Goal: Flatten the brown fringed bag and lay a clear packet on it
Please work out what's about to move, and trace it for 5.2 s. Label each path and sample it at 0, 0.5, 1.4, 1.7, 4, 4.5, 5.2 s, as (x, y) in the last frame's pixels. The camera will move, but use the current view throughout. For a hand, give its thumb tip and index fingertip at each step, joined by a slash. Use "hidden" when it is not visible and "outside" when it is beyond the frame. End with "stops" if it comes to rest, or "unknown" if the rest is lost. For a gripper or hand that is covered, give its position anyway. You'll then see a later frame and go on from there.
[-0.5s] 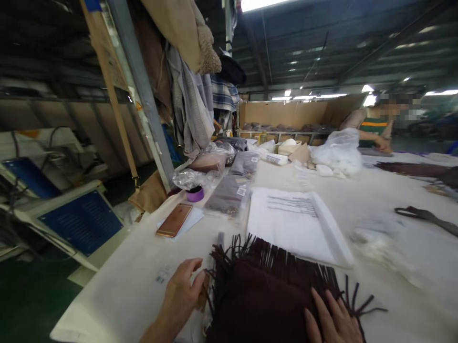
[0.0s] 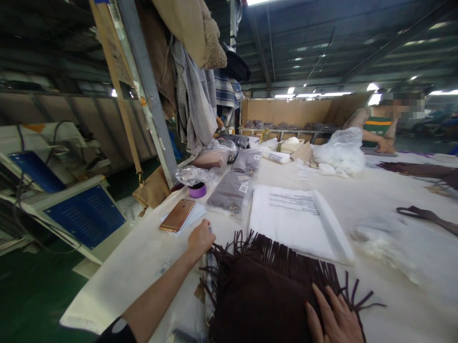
brown fringed bag: hidden (270, 300) (271, 302) (274, 302) (273, 296) (285, 298) (281, 301)
plastic-wrapped strap: (188, 336) (188, 336) (149, 305) (136, 325) hidden hidden hidden
brown cardboard hang tag: hidden (206, 287) (206, 287) (206, 287) hidden (252, 294) (178, 319)
left hand: (211, 233)/(209, 224) (189, 285)/(203, 279) (208, 317)/(211, 314) (204, 319)/(212, 319) (234, 272)/(234, 256) (264, 338)/(283, 322) (175, 301)/(178, 290)

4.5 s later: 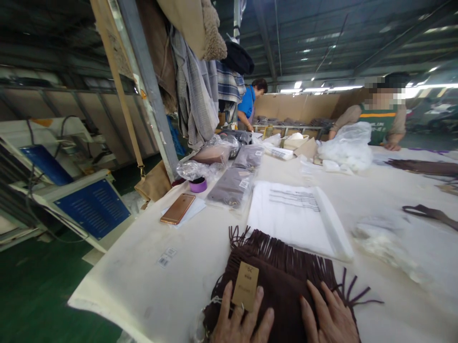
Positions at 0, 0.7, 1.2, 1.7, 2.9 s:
brown cardboard hang tag: (245, 285) (174, 306) (187, 296) (200, 287) (200, 287)
left hand: (256, 327)/(275, 312) (171, 289)/(175, 279) (216, 284)/(221, 283) (249, 338)/(258, 331) (272, 301)/(271, 275)

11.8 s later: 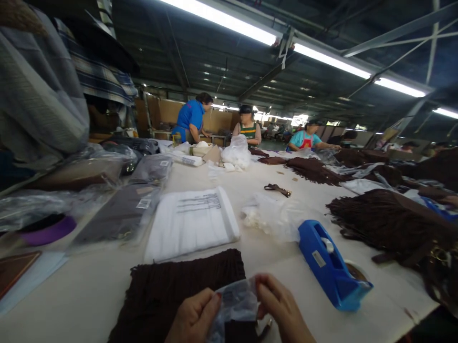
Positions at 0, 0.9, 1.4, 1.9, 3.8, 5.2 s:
small clear packet: (235, 305) (205, 327) (196, 288) (196, 293) (175, 296) (184, 294)
right hand: (264, 279)/(256, 283) (225, 316)/(226, 324) (212, 280)/(215, 281) (222, 277)/(228, 271) (191, 305)/(202, 280) (190, 305)/(192, 277)

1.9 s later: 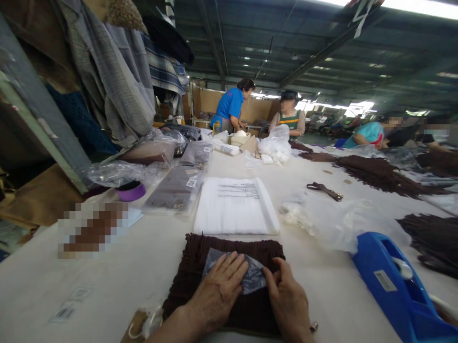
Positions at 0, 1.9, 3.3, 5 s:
small clear packet: (236, 271) (221, 270) (226, 269) (237, 268)
left hand: (236, 284)/(251, 265) (208, 278)/(211, 253) (176, 287)/(174, 311) unknown
right hand: (270, 266)/(274, 262) (239, 281)/(248, 262) (237, 280)/(239, 257) outside

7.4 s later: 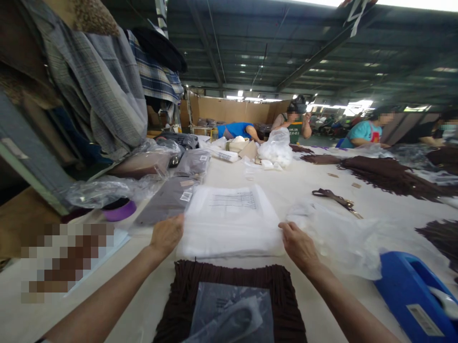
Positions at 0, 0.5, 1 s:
left hand: (179, 223)/(183, 228) (182, 219)/(179, 223) (184, 251)/(184, 255)
right hand: (286, 234)/(281, 232) (279, 233)/(285, 235) (282, 261)/(285, 274)

